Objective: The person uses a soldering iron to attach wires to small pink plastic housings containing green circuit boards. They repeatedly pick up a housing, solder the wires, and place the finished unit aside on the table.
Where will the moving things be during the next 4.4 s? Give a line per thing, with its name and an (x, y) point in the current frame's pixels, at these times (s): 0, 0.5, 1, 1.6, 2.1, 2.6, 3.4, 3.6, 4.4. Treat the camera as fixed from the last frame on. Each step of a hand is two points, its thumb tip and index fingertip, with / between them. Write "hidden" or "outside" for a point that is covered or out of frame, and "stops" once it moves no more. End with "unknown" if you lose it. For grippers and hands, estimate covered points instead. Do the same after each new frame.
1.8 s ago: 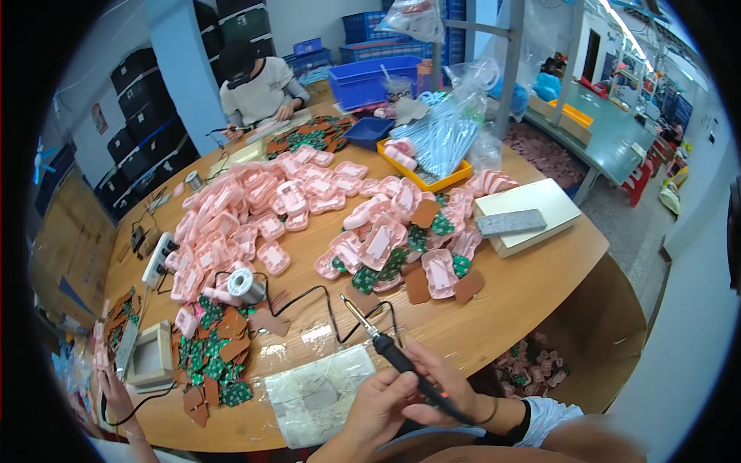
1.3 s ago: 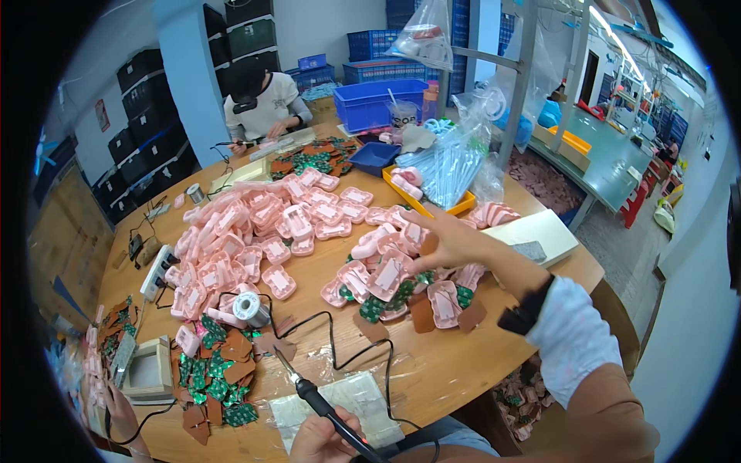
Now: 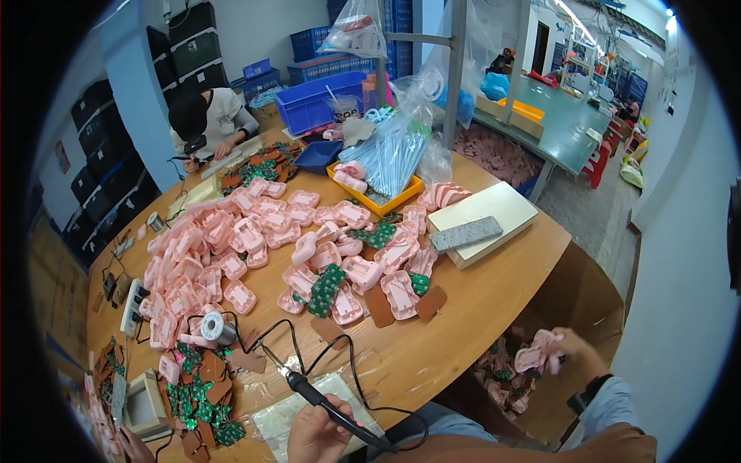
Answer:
black soldering iron: (309, 392) (301, 399) (286, 401) (291, 402) (274, 405) (295, 409) (293, 401) (292, 400) (287, 399)
bunch of pink housings with circuit boards: (405, 247) (405, 247) (399, 248) (384, 239) (563, 300) (509, 384) hidden hidden hidden
cream box with grey stone on top: (482, 223) (482, 223) (482, 223) (482, 223) (482, 223) (482, 223) (482, 223) (482, 223) (479, 202)
left hand: (316, 405)/(337, 398) (313, 410)/(332, 404) (297, 413)/(318, 408) (304, 416)/(323, 409) (281, 419)/(299, 411) (298, 418)/(315, 421) (301, 412)/(316, 410) (300, 412)/(315, 410) (292, 413)/(310, 407)
right hand: (545, 352)/(549, 343) (515, 337)/(511, 334) (399, 265)/(388, 230) (391, 248)/(378, 230) (583, 319)/(566, 286) (492, 396)/(495, 390) (492, 338)/(492, 343) (451, 274)/(477, 228) (468, 250)/(479, 208)

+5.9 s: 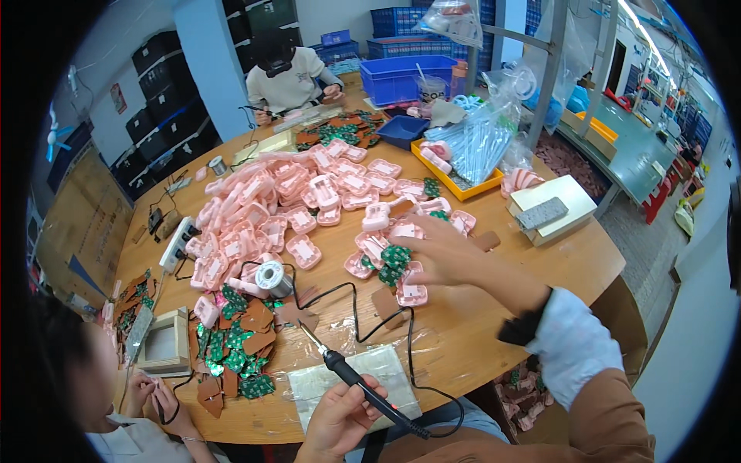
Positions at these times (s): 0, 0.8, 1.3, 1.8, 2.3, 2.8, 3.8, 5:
black soldering iron: (345, 372) (334, 372) (323, 377) (336, 370) (348, 367) (334, 364) (327, 381) (355, 390)
bunch of pink housings with circuit boards: (394, 264) (438, 293) (462, 300) (538, 330) hidden hidden hidden hidden
bunch of pink housings with circuit boards: (440, 222) (440, 222) (440, 222) (440, 222) (440, 222) (449, 221) (485, 278) (527, 394)
left hand: (347, 388)/(369, 381) (337, 391)/(356, 383) (332, 395)/(353, 385) (340, 389)/(359, 381) (352, 382)/(372, 376) (346, 378)/(364, 373) (335, 393)/(356, 387) (350, 399)/(374, 398)
right hand: (409, 281)/(395, 240) (450, 297)/(430, 256) (465, 309)/(457, 274) (543, 343)/(546, 311) (505, 274)/(506, 250) (421, 224)/(421, 211) (445, 271)/(463, 243) (510, 423)/(525, 419)

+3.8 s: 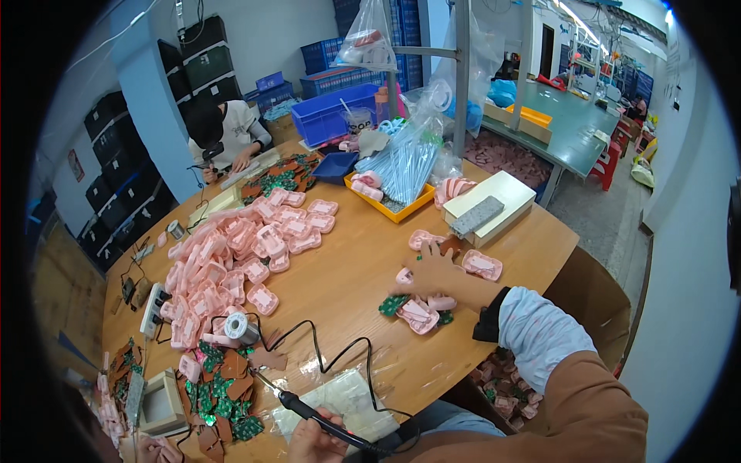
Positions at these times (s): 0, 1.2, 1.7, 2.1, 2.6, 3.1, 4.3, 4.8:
black soldering iron: (300, 409) (319, 411) (346, 391) (416, 341) (435, 320) (465, 282) (445, 295) (439, 288)
bunch of pink housings with circuit boards: (433, 289) (515, 385) hidden hidden hidden hidden hidden hidden
bunch of empty pink housings: (284, 237) (284, 237) (284, 237) (284, 237) (284, 237) (284, 232) (292, 293) (298, 296)
left hand: (309, 418)/(327, 411) (318, 420)/(340, 416) (354, 405)/(369, 397) (439, 352)/(441, 340) (457, 339)/(469, 351) (320, 257)/(300, 240) (336, 296)/(302, 288) (362, 399)/(350, 356)
right hand: (395, 292)/(410, 261) (505, 416)/(521, 408) (489, 415)/(496, 409) (444, 414)/(426, 360) (469, 325)/(442, 313) (467, 280)/(474, 276) (441, 292)/(446, 287) (439, 285)/(442, 282)

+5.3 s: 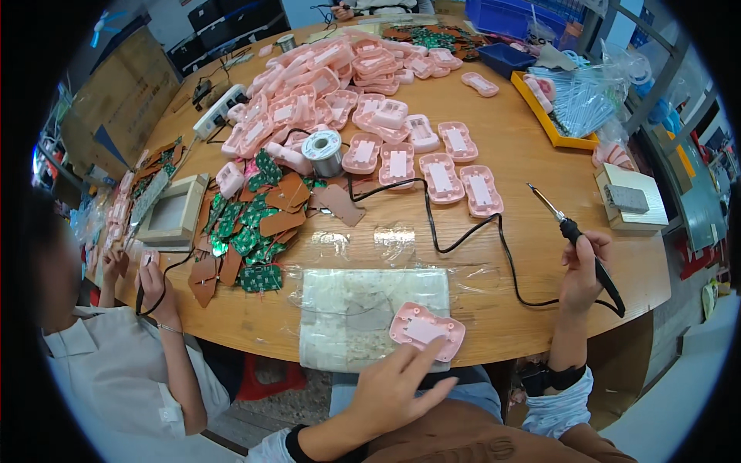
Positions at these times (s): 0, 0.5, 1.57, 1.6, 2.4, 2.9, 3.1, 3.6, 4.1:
black soldering iron: (578, 240) (576, 244) (565, 310) (568, 313) (535, 352) (496, 368) (494, 371) (500, 376) (503, 375)
left hand: (441, 381)/(437, 350) (434, 365)/(418, 336) (421, 363)/(422, 354) (416, 363)/(417, 353) (413, 350)/(412, 344) (413, 349)/(412, 343) (413, 348)/(412, 342) (416, 355)/(415, 349) (415, 354)/(416, 349)
right hand: (582, 239)/(584, 235) (583, 247)/(585, 240) (573, 312)/(572, 295) (574, 318)/(577, 299) (531, 364)/(547, 344) (485, 384)/(497, 368) (484, 386)/(493, 374) (489, 391)/(499, 377) (489, 392)/(500, 376)

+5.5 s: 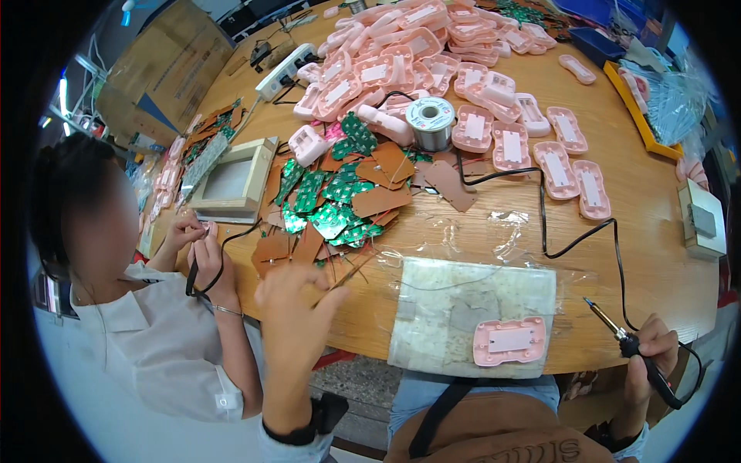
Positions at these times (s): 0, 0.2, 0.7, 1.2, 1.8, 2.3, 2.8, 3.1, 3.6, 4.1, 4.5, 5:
black soldering iron: (636, 353) (658, 336) (647, 291) (660, 306) (650, 325) (610, 333) (637, 348) (607, 389) (583, 390) (599, 381) (599, 376) (597, 373)
green circuit board with wires: (338, 281) (439, 362) (519, 414) (528, 409) (543, 407) (511, 395) (478, 381) (492, 370) (491, 370) hidden hidden hidden
left hand: (347, 296)/(322, 281) (438, 366)/(413, 357) (512, 410)/(502, 395) (519, 403)/(515, 390) (518, 396)/(512, 385) (546, 359)/(546, 341) (513, 366)/(511, 356) (510, 356)/(512, 348) (511, 357)/(511, 353) (511, 357)/(511, 352) (512, 347)/(510, 347) (514, 346)/(510, 346)
right hand: (633, 361)/(646, 349) (663, 367)/(662, 319) (605, 342)/(635, 303) (607, 362)/(653, 323) (590, 374)/(628, 343) (567, 363)/(593, 351) (595, 405)/(627, 351) (588, 407)/(614, 387) (571, 407)/(589, 391) (585, 396)/(606, 382) (585, 392)/(604, 377) (586, 386)/(603, 375)

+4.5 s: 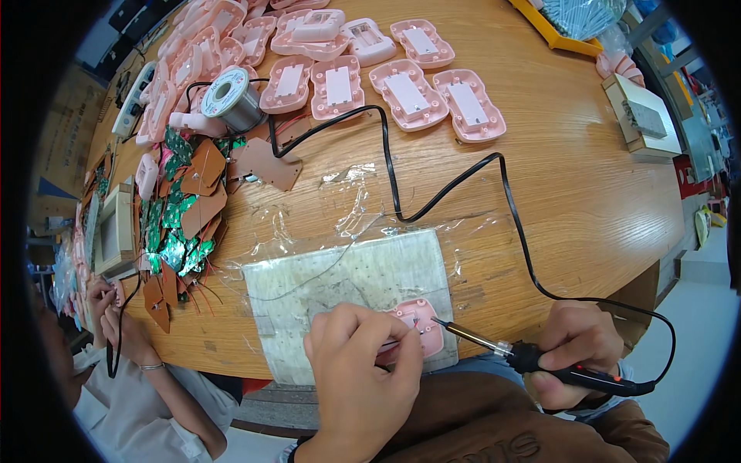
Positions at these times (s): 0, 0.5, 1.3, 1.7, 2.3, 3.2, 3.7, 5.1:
black soldering iron: (537, 360) (533, 356) (445, 319) (675, 192) (509, 45) (514, 61) (617, 61) (512, 271)
pink plastic housing: (408, 329) (408, 329) (407, 329) (601, 147) (614, 125) stops
green circuit board with wires: hidden hidden hidden (561, 100) (591, 75) stops
pink plastic housing: (469, 105) (469, 105) (469, 105) (469, 105) (469, 105) (487, 100) (543, 55) (433, 296)
left hand: (406, 338)/(399, 341) (408, 337)/(399, 341) (413, 341)/(404, 335) (311, 366)/(276, 344) (297, 327)/(281, 308) (518, 247)/(521, 210) (344, 252)/(339, 233) (334, 313)/(326, 307)
right hand: (522, 381)/(544, 363) (521, 375)/(541, 360) (429, 362)/(425, 344) (599, 198)/(656, 198) (497, 65)/(502, 57) (514, 81)/(513, 73) (573, 34)/(590, 31) (478, 292)/(486, 284)

